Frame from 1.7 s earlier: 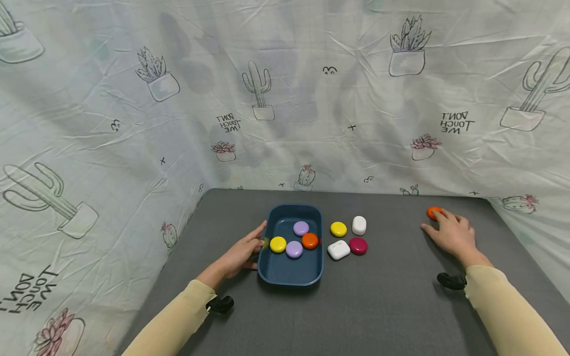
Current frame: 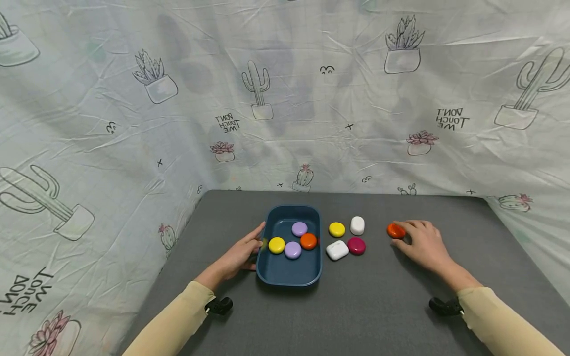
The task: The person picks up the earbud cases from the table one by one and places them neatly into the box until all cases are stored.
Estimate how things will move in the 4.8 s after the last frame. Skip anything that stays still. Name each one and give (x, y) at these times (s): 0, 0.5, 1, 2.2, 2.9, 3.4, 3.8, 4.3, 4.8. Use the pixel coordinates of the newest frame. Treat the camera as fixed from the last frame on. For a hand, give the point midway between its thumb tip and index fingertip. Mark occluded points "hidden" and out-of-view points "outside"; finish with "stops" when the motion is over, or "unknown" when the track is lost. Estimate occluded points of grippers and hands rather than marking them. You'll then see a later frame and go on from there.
round orange earbud case: (396, 230) (396, 231) (396, 230) (356, 220) (316, 233) (307, 244) (308, 257) stops
right hand: (393, 234) (392, 231) (392, 231) (353, 224) (311, 237) (303, 249) (304, 249) (308, 242) (320, 232)

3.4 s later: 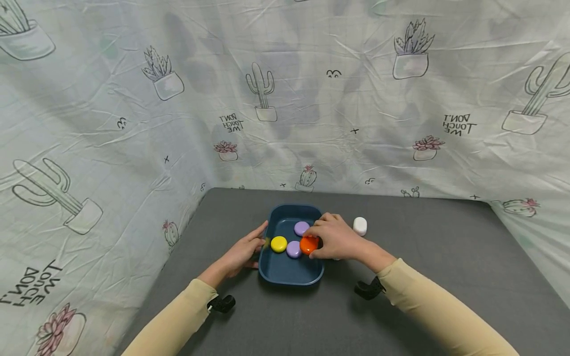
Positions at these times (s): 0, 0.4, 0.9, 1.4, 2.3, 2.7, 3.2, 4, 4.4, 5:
round orange earbud case: (309, 244) (310, 258) (308, 263) stops
right hand: (304, 249) (305, 250) (310, 243) (322, 233) (354, 223) (360, 221) (362, 222) stops

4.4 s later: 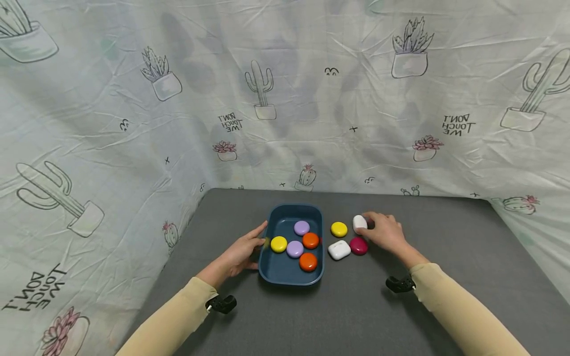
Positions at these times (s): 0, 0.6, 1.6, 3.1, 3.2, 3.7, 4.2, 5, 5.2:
oval white earbud case: (360, 224) (359, 223) (359, 222) (312, 216) (308, 217) (293, 224) (288, 231) stops
right hand: (358, 224) (362, 223) (360, 224) (311, 220) (307, 221) (291, 228) (286, 235) (295, 224) (304, 221)

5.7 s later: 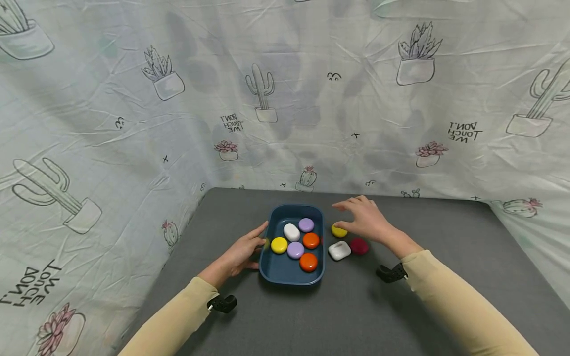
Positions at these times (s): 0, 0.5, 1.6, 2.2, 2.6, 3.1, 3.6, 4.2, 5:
round magenta earbud case: (359, 246) (359, 246) (359, 247) (359, 245) (360, 245) (359, 245) (359, 237) (338, 225) (310, 230)
right hand: (332, 217) (347, 227) (355, 247) (355, 250) (355, 250) (356, 250) (356, 240) (335, 228) (307, 234)

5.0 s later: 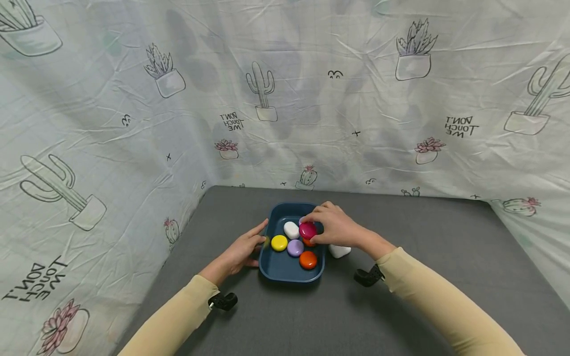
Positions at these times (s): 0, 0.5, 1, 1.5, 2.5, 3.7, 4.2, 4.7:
round magenta earbud case: (307, 230) (289, 246) (282, 254) (281, 262) stops
right hand: (303, 234) (284, 250) (277, 256) (284, 246) (323, 217) (340, 220) (338, 224) (336, 229)

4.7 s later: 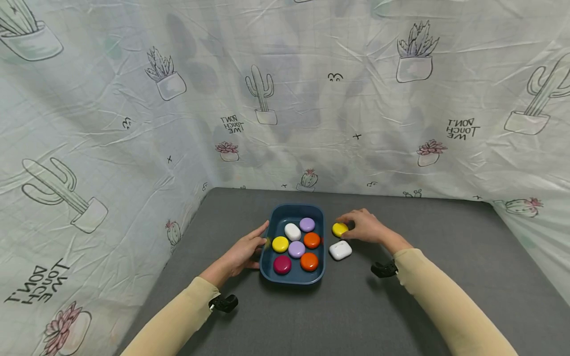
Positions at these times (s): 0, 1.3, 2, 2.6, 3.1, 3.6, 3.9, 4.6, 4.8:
round yellow earbud case: (340, 229) (341, 229) (340, 218) (321, 226) (304, 242) (297, 254) (294, 268) stops
right hand: (338, 231) (337, 231) (337, 220) (316, 229) (300, 246) (293, 258) (298, 246) (309, 235) (317, 230)

